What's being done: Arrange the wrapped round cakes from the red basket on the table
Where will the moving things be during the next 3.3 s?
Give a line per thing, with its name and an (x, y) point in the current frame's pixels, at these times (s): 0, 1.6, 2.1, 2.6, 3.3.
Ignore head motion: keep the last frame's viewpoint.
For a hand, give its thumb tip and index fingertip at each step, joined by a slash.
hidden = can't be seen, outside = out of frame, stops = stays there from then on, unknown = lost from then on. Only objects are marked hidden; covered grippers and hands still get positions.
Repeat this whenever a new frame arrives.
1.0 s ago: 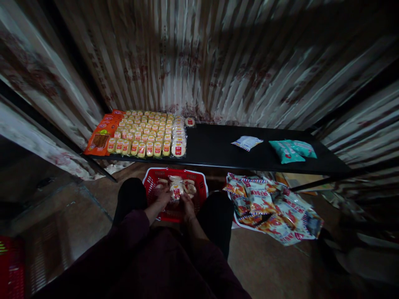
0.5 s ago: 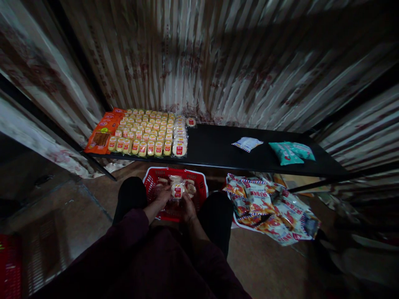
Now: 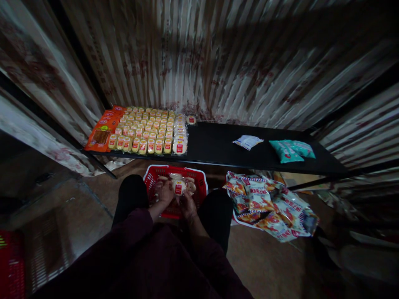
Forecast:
wrapped round cake with red label: (179, 189) (178, 190) (182, 189) (183, 186) (196, 169)
left hand: (170, 188)/(172, 185) (177, 192)/(179, 188) (182, 193)/(182, 188) (182, 190)/(180, 182) (190, 172)/(191, 168)
right hand: (183, 191)/(184, 191) (182, 194)/(185, 190) (186, 190)/(180, 190) (192, 185)/(186, 185) (202, 171)/(200, 168)

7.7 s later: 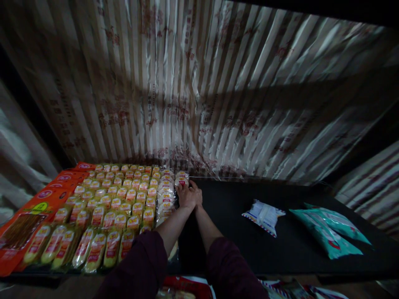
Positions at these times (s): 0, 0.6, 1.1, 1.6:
left hand: (200, 193)/(198, 183) (192, 191)/(198, 189) (193, 206)/(197, 202) (194, 240)/(195, 234)

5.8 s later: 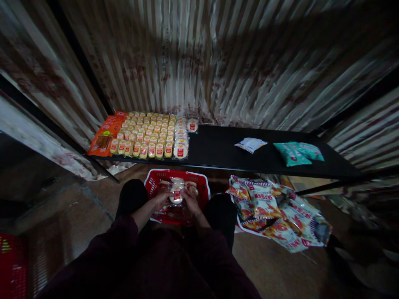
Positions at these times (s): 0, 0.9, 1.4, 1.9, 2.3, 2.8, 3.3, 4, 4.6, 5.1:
wrapped round cake with red label: (176, 194) (177, 189) (179, 188) (179, 190) (181, 193) (175, 189) (178, 191) (183, 190) (195, 181) (200, 166)

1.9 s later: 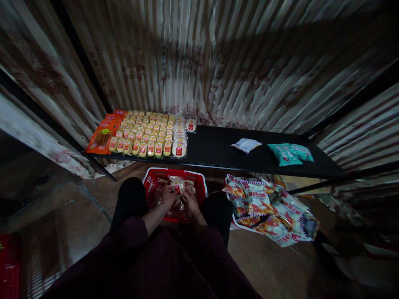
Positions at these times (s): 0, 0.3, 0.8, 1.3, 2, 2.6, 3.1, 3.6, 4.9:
wrapped round cake with red label: (178, 189) (179, 192) (174, 188) (177, 189) (182, 188) (193, 179) (199, 165) (202, 153) (198, 133)
right hand: (183, 190)/(184, 187) (181, 191)/(180, 186) (182, 191)/(182, 188) (178, 191)/(178, 189) (187, 188)/(185, 186) (197, 182)/(197, 178) (204, 169)/(204, 165) (206, 157)/(207, 155) (202, 137)/(201, 136)

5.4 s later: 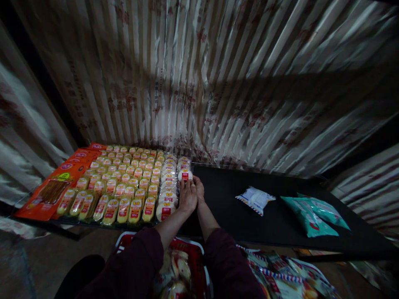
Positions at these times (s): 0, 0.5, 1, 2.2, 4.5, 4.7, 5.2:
wrapped round cake with red label: hidden hidden hidden hidden (149, 272) (153, 276) (162, 282)
left hand: (192, 186)/(194, 181) (190, 185)/(193, 180) (189, 184)/(193, 181) (193, 197)/(196, 195) unknown
right hand: (190, 182)/(189, 177) (189, 181)/(189, 178) (189, 182)/(190, 177) (192, 196)/(189, 190) (149, 286)/(151, 273) (164, 279)/(167, 265) (174, 283)/(175, 264)

